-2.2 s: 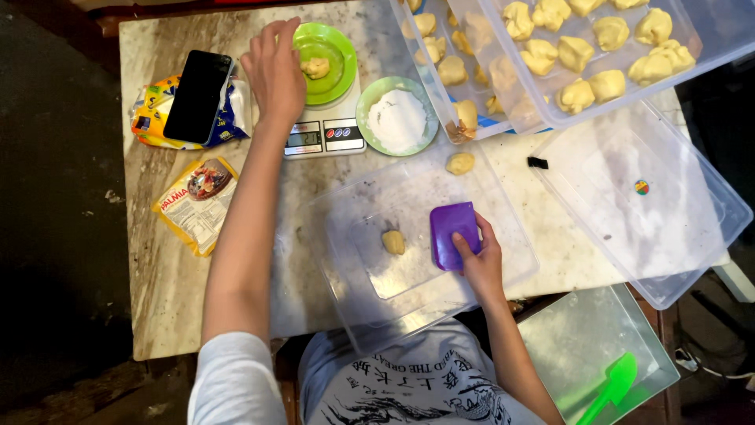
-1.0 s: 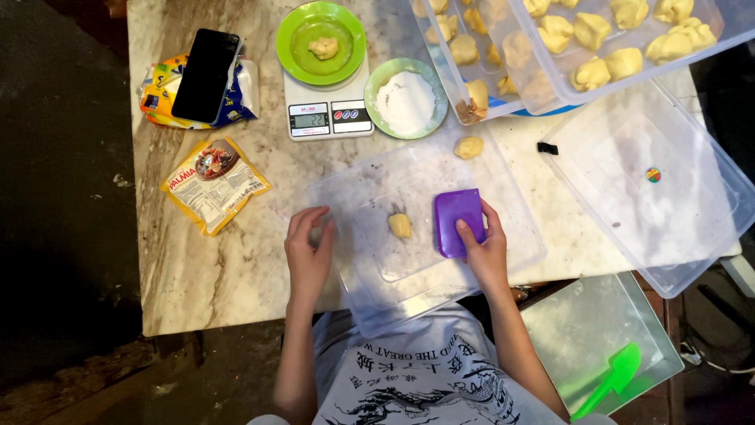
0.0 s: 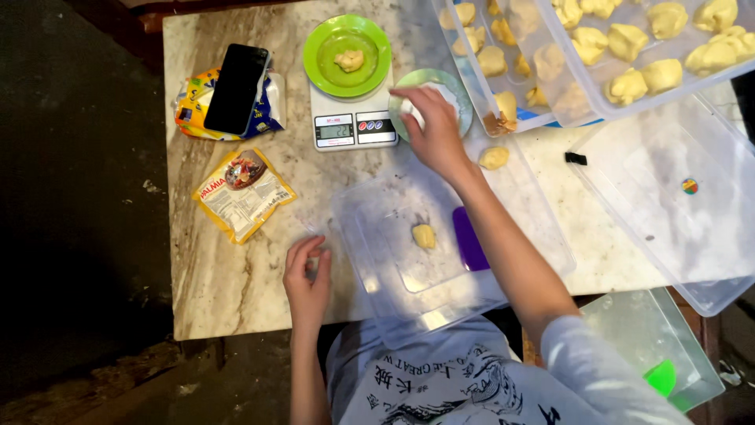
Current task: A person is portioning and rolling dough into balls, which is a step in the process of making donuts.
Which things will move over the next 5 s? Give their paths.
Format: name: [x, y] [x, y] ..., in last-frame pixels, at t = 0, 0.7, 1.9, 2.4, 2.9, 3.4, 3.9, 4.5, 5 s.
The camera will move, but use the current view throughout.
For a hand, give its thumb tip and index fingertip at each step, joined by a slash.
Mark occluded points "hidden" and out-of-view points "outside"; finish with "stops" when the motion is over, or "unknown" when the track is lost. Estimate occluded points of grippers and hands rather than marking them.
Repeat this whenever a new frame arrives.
purple dough scraper: [470, 240] [470, 240] [474, 230] [498, 227] [485, 220] [476, 199] [473, 266] [474, 277] [474, 277]
yellow dough ball: [349, 59] [344, 53] [410, 199] [453, 206] [456, 208] [454, 207] [449, 183] [457, 230] [460, 242]
left hand: [326, 253]/[323, 238] [305, 262]/[307, 250] [425, 210]/[427, 182] [456, 217]/[461, 202] [456, 218]/[460, 204] [459, 219]/[462, 204] [462, 189]/[456, 177] [450, 225]/[447, 203] [411, 206]/[449, 201]
right hand: [404, 119]/[390, 95] [351, 49]/[339, 49] [451, 253]/[498, 213] [497, 228]/[522, 197] [485, 223]/[506, 190] [478, 215]/[493, 183] [484, 262]/[508, 234] [462, 231]/[470, 207] [469, 240]/[462, 223]

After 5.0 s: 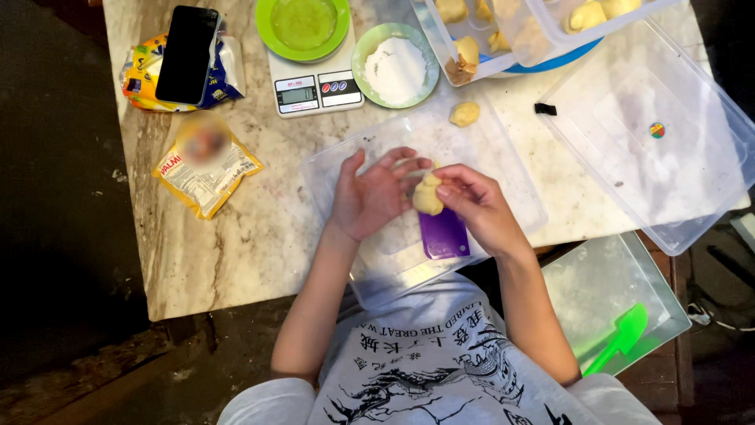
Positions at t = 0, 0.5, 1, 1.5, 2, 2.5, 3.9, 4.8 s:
purple dough scraper: [444, 230] [444, 230] [444, 230] [444, 230] [444, 230] [444, 230] [406, 188] [475, 191]
yellow dough ball: [428, 194] [422, 184] [436, 190] [444, 203] [407, 190] [489, 140] stops
left hand: [375, 160]/[416, 154] [426, 204]/[407, 170] [427, 191]/[415, 174] [433, 209]/[427, 186] [402, 193]/[393, 174] [393, 210]/[389, 181] [405, 205]/[403, 192] [411, 199]/[412, 180]
right hand: [437, 191]/[429, 174] [433, 191]/[441, 154] [438, 199]/[458, 150] [436, 210]/[439, 184] [430, 202]/[435, 168] [485, 149]/[500, 115] [418, 207]/[421, 189] [468, 188]/[485, 180]

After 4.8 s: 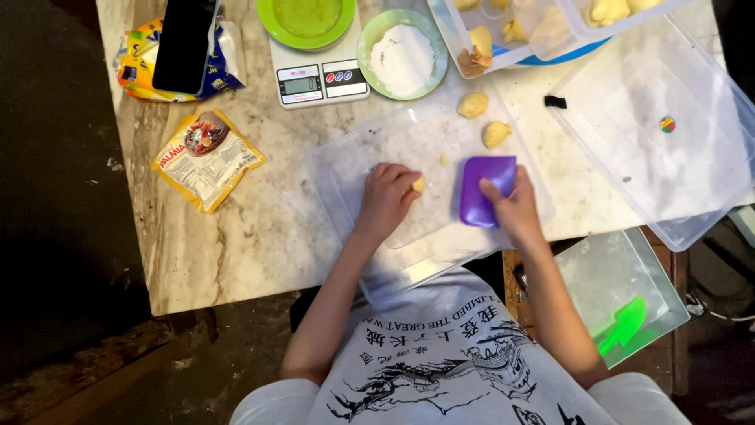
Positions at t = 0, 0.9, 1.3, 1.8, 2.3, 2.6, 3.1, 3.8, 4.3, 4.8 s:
purple dough scraper: [486, 190] [475, 193] [474, 193] [472, 197] [435, 185] [415, 160] [479, 181] [467, 183] [467, 182] [480, 188]
yellow dough piece: [418, 184] [401, 193] [405, 191] [410, 187] [416, 184] [417, 181] [420, 177] [405, 180] stops
left hand: [417, 194]/[419, 175] [336, 12]/outside [431, 206]/[431, 184] [432, 191]/[432, 180] [417, 187]/[420, 181] [408, 190]/[412, 184] [426, 189]/[418, 167] [285, 2]/outside [300, 27]/outside [432, 167]/[437, 157]
right hand: [477, 184]/[493, 177] [471, 191]/[486, 188] [471, 191]/[487, 189] [469, 191]/[486, 189] [434, 185]/[448, 174] [416, 182]/[425, 158] [473, 170]/[485, 163] [464, 177]/[474, 173] [467, 175]/[476, 171] [481, 182]/[494, 179]

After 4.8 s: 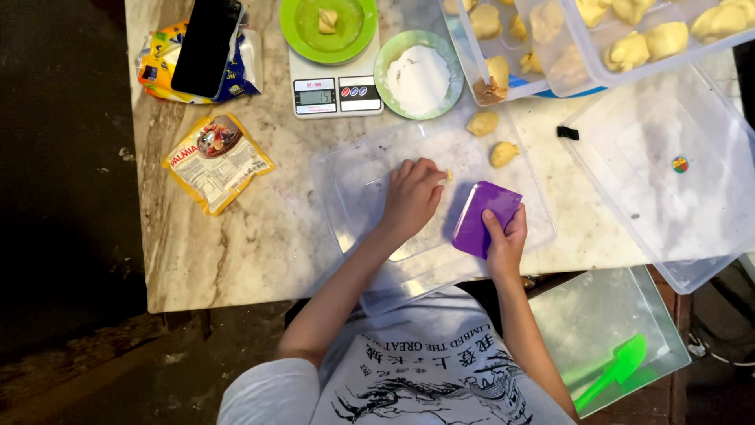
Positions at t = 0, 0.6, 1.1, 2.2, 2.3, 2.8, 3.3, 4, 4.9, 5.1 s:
purple dough scraper: [485, 220] [484, 219] [463, 214] [424, 199] [442, 203] [465, 215] stops
left hand: [439, 191]/[444, 181] [450, 178]/[449, 172] [401, 207]/[401, 200] [391, 217]/[390, 202] [413, 221]/[406, 205] [410, 211]/[414, 203] [329, 17]/[332, 12] [365, 141]/[379, 127] [401, 213]/[407, 207] [402, 218]/[408, 209]
right hand: [486, 210]/[500, 208] [486, 210]/[499, 206] [461, 206]/[476, 198] [431, 203]/[430, 189] [443, 204]/[448, 186] [462, 208]/[477, 198] stops

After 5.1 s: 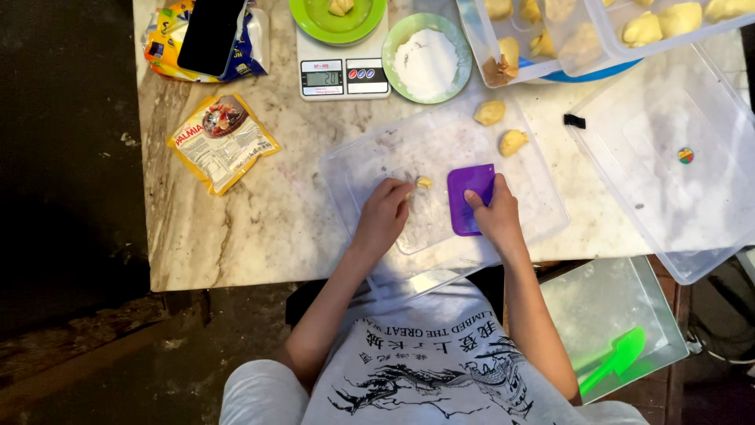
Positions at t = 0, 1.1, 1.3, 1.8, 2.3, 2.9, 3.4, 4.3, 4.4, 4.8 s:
purple dough scraper: [471, 199] [469, 194] [469, 191] [471, 189] [445, 193] [437, 209] [474, 218] [467, 203] stops
left hand: [407, 201]/[413, 193] outside outside [375, 90]/[379, 96] [422, 189]/[427, 183] [418, 189]/[421, 178] [433, 201]/[431, 191] [324, 1]/outside [316, 3]/outside [322, 49]/[331, 17]
right hand: [469, 192]/[483, 185] [468, 194]/[481, 190] [468, 192]/[480, 191] [470, 191]/[482, 189] [447, 188]/[461, 181] [438, 206]/[452, 189] [472, 207]/[476, 195] [466, 202]/[471, 196] stops

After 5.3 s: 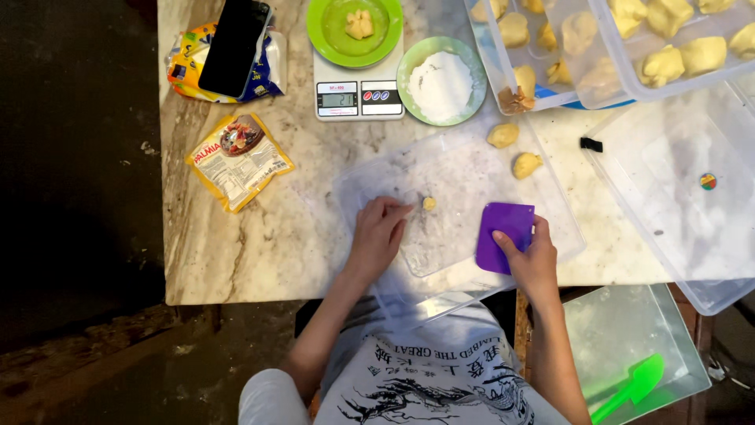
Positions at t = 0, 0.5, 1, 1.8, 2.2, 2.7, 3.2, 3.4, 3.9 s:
purple dough scraper: [504, 237] [505, 232] [508, 231] [427, 206] [432, 214] [461, 217] stops
left hand: [402, 225]/[411, 211] [382, 223]/[388, 211] [410, 217]/[413, 201] [421, 216]/[413, 198] [416, 206]/[413, 198] [399, 200]/[394, 192] [401, 215]/[390, 203] [420, 222]/[420, 220] [427, 224]/[425, 217]
right hand: [496, 231]/[523, 219] [509, 235]/[537, 212] [503, 237]/[536, 214] [450, 212]/[427, 190] [441, 208]/[451, 174] [426, 164]/[420, 146] [377, 124]/[369, 99] [412, 149]/[418, 119] [463, 228]/[507, 203]

